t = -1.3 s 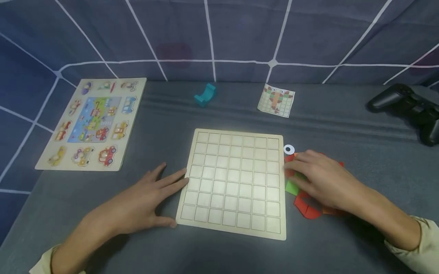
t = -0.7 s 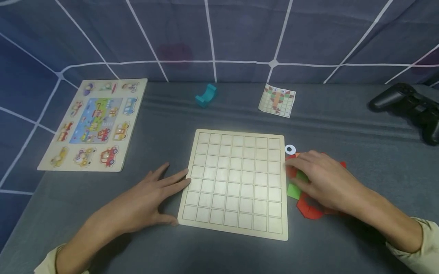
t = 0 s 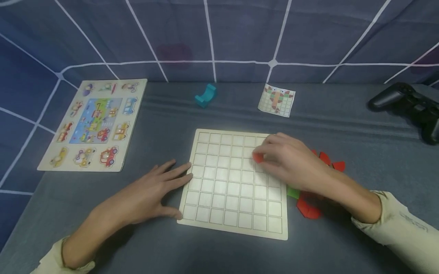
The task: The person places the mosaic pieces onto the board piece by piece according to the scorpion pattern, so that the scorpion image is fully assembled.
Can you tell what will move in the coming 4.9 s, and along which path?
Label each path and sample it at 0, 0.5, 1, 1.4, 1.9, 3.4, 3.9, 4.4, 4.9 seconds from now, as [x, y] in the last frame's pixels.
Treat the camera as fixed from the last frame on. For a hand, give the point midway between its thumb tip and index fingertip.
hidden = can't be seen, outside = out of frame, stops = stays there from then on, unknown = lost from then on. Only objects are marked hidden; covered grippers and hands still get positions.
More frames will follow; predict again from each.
red quarter-circle tile: [258, 158] [213, 146] [202, 146] stops
right hand: [256, 162] [213, 151] [197, 146] [203, 152] [202, 152] [275, 151] [291, 162] [293, 166] [294, 165]

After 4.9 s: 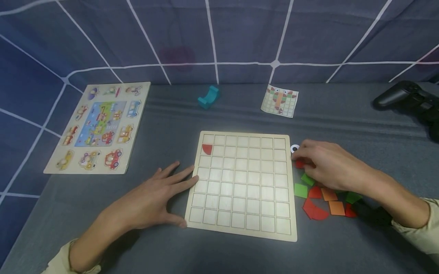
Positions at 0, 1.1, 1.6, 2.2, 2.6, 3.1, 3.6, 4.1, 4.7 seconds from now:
red quarter-circle tile: [300, 164] [277, 154] [228, 136] [217, 137] [216, 139] stops
right hand: [298, 166] [273, 156] [225, 138] [212, 139] [216, 142] [217, 143] [222, 144] [222, 142] [276, 145]

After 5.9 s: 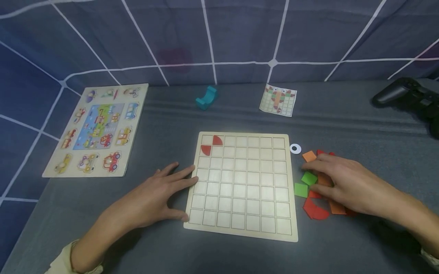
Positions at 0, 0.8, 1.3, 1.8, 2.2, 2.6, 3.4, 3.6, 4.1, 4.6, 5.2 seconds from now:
green square tile: [309, 179] [309, 176] [299, 170] [239, 157] [219, 150] stops
right hand: [306, 184] [308, 181] [298, 173] [238, 160] [220, 151] [219, 151] [222, 148] [235, 143] [279, 143] [296, 152] [294, 152]

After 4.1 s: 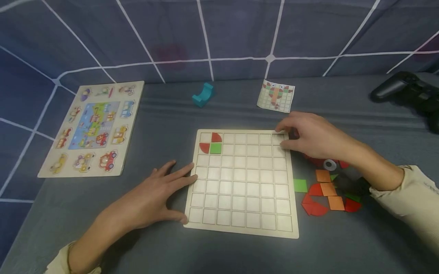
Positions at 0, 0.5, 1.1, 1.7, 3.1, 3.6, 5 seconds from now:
white round eye tile: [294, 145] [294, 145] [295, 146] [288, 142] [227, 137] stops
right hand: [277, 140] [294, 149] [292, 149] [284, 143] [227, 139] [226, 137] [320, 166]

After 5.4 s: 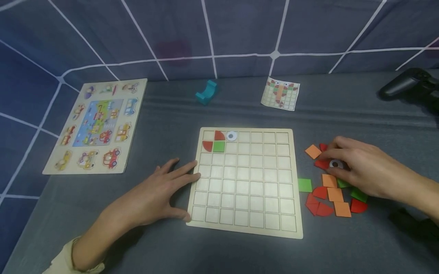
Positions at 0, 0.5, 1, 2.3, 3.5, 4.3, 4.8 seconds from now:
red quarter-circle tile: [322, 164] [319, 167] [310, 163] [234, 149] stops
right hand: [325, 170] [321, 173] [310, 167] [234, 152] stops

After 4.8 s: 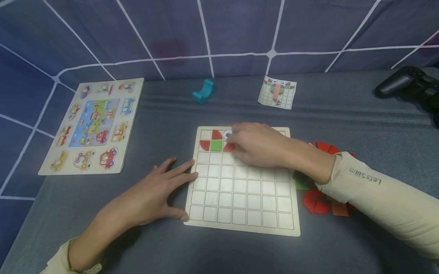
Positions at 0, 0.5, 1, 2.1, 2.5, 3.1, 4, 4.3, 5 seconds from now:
orange square tile: [326, 180] [326, 180] [326, 180] [326, 180] [326, 175] [326, 173] [272, 151] [247, 147] [242, 146]
right hand: [234, 152] [250, 152] [298, 169] [320, 182] [320, 180] [326, 178] [272, 154] [248, 148] [246, 149]

